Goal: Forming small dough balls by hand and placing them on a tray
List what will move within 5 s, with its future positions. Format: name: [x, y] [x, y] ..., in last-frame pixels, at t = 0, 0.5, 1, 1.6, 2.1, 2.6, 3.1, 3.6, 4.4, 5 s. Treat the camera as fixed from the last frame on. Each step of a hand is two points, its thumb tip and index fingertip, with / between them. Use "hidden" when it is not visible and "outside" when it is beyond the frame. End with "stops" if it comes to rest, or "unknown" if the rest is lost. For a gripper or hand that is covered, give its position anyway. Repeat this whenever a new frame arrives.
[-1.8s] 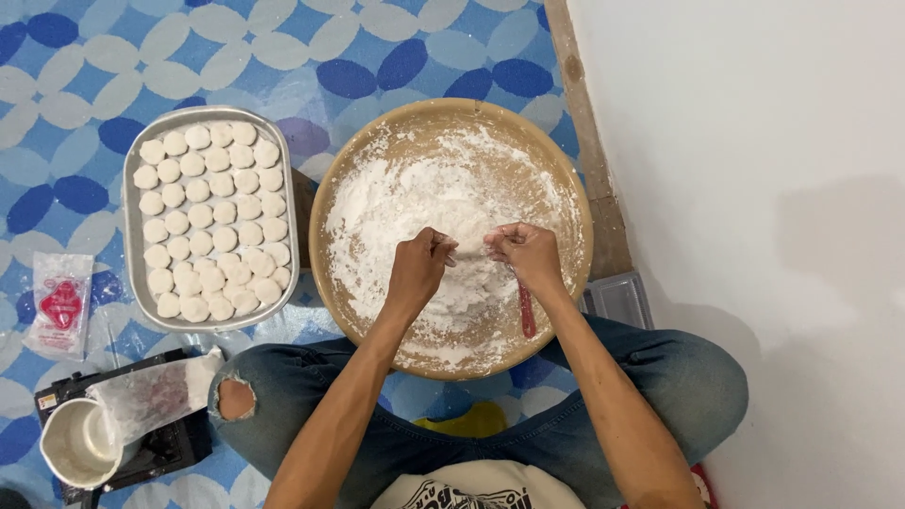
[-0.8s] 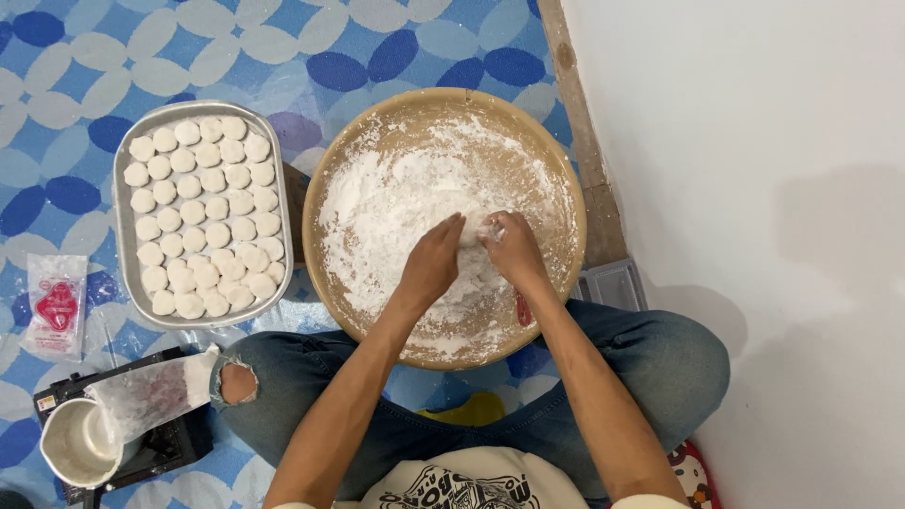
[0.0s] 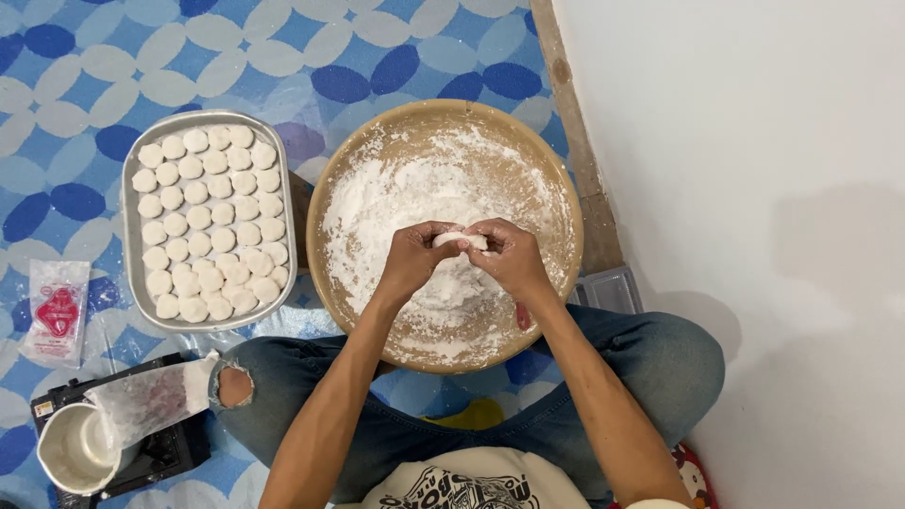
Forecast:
small white dough piece: [460, 240] [501, 213] [456, 238] [462, 233] [462, 239] [507, 205] [486, 222] hidden hidden hidden
left hand: [463, 247]/[455, 232] [423, 220]/[424, 215] [451, 238]/[449, 228] [448, 235]/[447, 228] [453, 240]/[451, 232] [433, 243]/[434, 227] [439, 266]/[455, 241] [390, 210]/[450, 212] [371, 223]/[465, 198] [403, 227]/[453, 219]
right hand: [468, 252]/[470, 235] [496, 220]/[506, 207] [463, 243]/[469, 220] [474, 236]/[480, 221] [460, 250]/[469, 226] [511, 211]/[515, 198] [494, 216]/[491, 209] [422, 269]/[423, 218] [414, 300]/[427, 204] [443, 261]/[432, 209]

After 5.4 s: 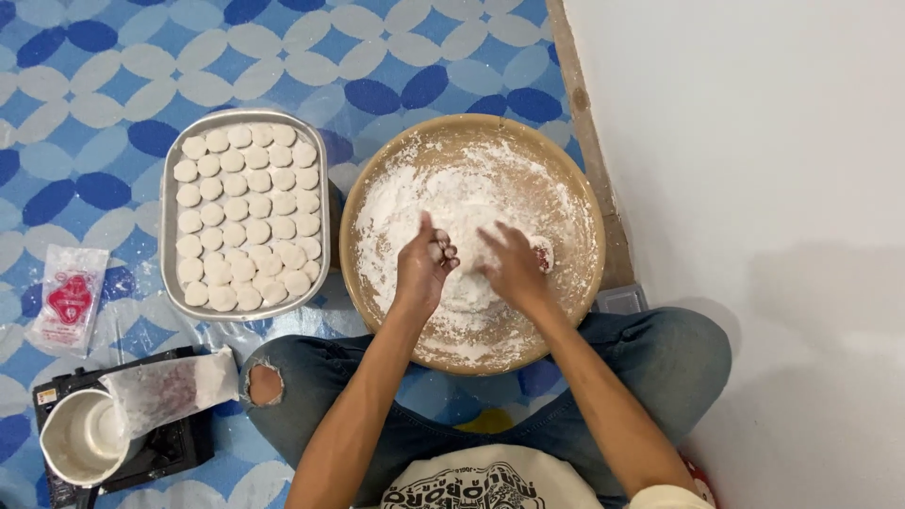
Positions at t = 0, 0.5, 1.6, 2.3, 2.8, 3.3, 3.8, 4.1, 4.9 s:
small white dough piece: [441, 246] [465, 262] [450, 244] [477, 283] hidden hidden hidden hidden [461, 259]
left hand: [422, 216]/[446, 232] [467, 275]/[469, 254] [436, 211]/[466, 213] [427, 225]/[492, 216] [365, 221]/[430, 187] [387, 234]/[445, 208] [410, 229]/[482, 213] [376, 230]/[473, 204] [443, 257]/[462, 255]
right hand: [477, 268]/[479, 229] [479, 279]/[473, 260] [474, 271]/[454, 240] [478, 215]/[478, 158] [426, 273]/[418, 192] [424, 331]/[418, 237] [432, 254]/[457, 179] [463, 272]/[470, 200] [496, 257]/[494, 228]

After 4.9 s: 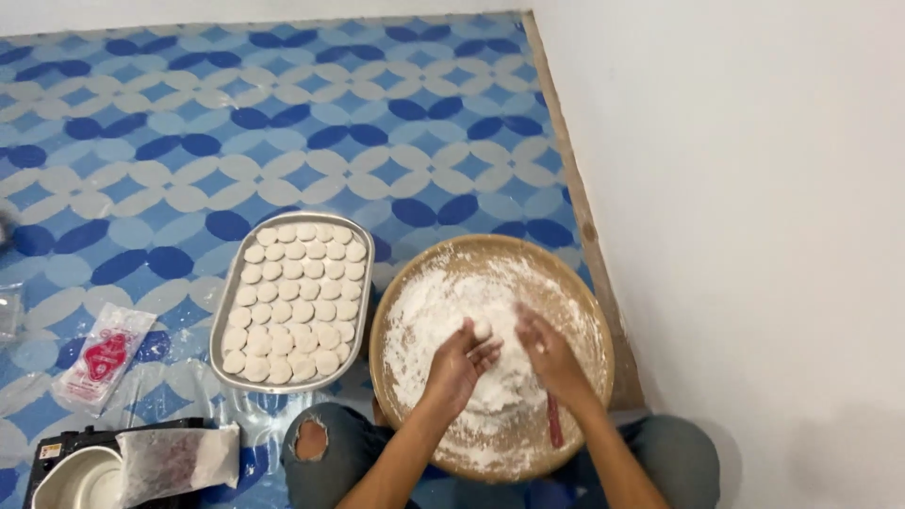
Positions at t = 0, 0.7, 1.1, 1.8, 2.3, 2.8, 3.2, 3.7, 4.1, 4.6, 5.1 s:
left hand: [467, 324]/[482, 327] [498, 344]/[496, 326] [483, 323]/[473, 301] [460, 261]/[454, 267] [461, 233]/[467, 264] [493, 304]/[489, 295] [499, 302]/[469, 279] [485, 292]/[455, 268] [483, 290]/[452, 269] [467, 282]/[441, 264] [437, 286]/[450, 277]
right hand: [519, 328]/[516, 304] [494, 359]/[488, 328] [485, 350]/[504, 291] [529, 299]/[526, 290] [523, 300]/[520, 286] [560, 271]/[551, 255] [596, 309]/[580, 294] stops

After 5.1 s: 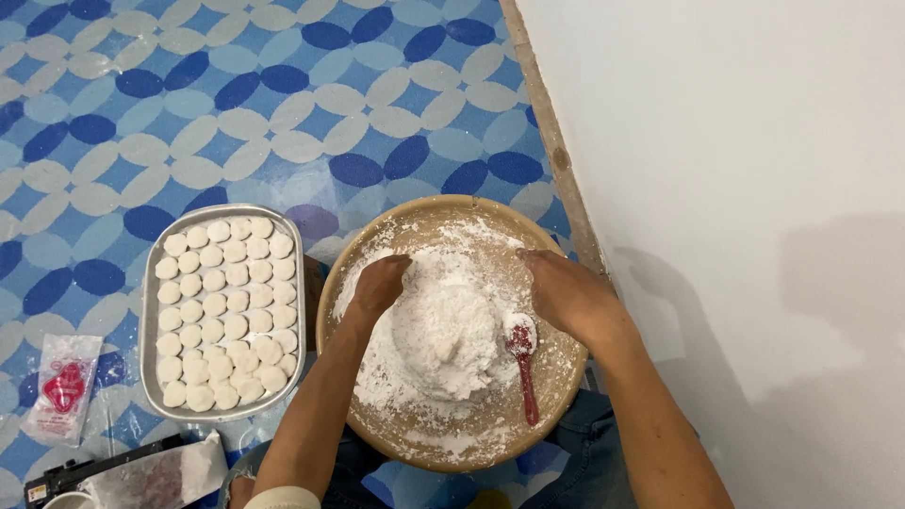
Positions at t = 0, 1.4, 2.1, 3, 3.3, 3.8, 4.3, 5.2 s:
left hand: [397, 273]/[410, 261] [352, 357]/[369, 318] [385, 369]/[375, 338] [388, 328]/[396, 334] [422, 325]/[425, 309] [430, 318]/[416, 282] [440, 333]/[411, 273] [442, 338]/[409, 274]
right hand: [547, 289]/[530, 261] [555, 286]/[539, 259] [548, 302]/[532, 275] [486, 341]/[465, 308] [437, 355]/[421, 311] [426, 342]/[413, 301] [424, 350]/[425, 310] [421, 320]/[420, 286]

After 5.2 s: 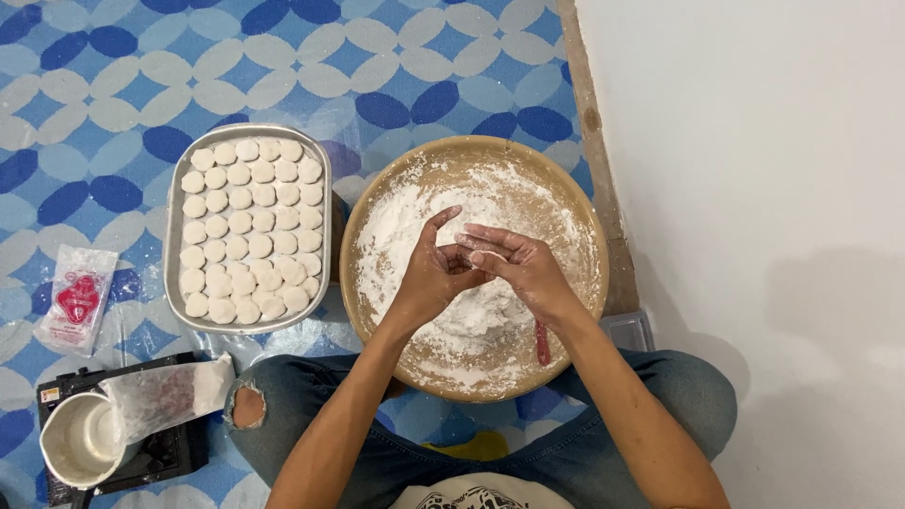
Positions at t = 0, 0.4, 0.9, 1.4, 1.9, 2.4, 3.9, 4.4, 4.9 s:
small white dough piece: [484, 257] [484, 259] [479, 236] [476, 244] [474, 251] [470, 244] [470, 240] [479, 249] [475, 241]
left hand: [492, 277]/[460, 213] [485, 268]/[451, 213] [473, 246]/[466, 229] [467, 245]/[463, 233] [471, 253]/[462, 233] [469, 250]/[456, 222] [470, 244]/[456, 225] [479, 257]/[471, 239] [469, 244]/[461, 232]
right hand: [475, 257]/[473, 225] [484, 244]/[487, 212] [483, 250]/[493, 221] [485, 257]/[491, 235] [483, 258]/[485, 238] [481, 250]/[484, 233] [483, 246]/[482, 231] [494, 237]/[488, 220] [493, 238]/[502, 226]

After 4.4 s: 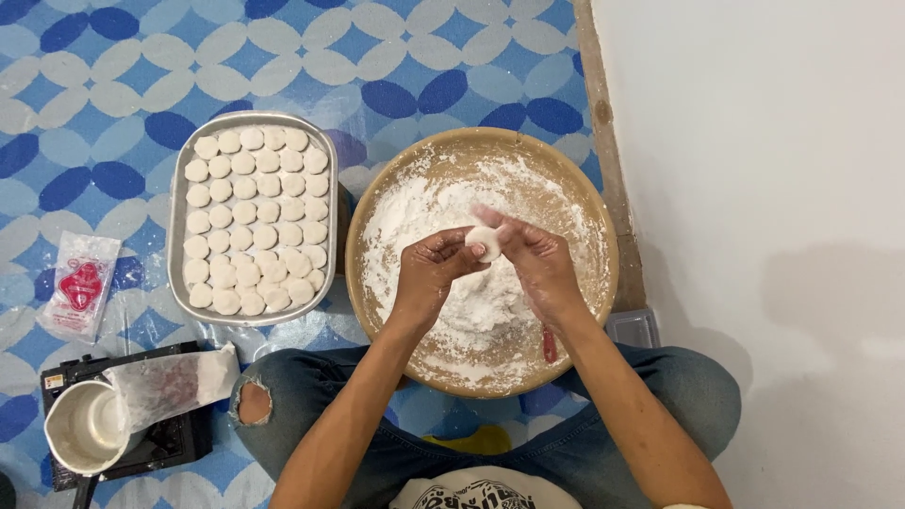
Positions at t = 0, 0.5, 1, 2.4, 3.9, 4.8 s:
left hand: [482, 251]/[474, 232] [472, 238]/[464, 225] [471, 243]/[457, 214] [466, 241]/[463, 211] [476, 250]/[470, 229] [484, 263]/[462, 208]
right hand: [498, 231]/[492, 213] [497, 232]/[507, 220] [482, 248]/[489, 217] [506, 231]/[494, 190] [483, 258]/[476, 222] [466, 286]/[470, 230]

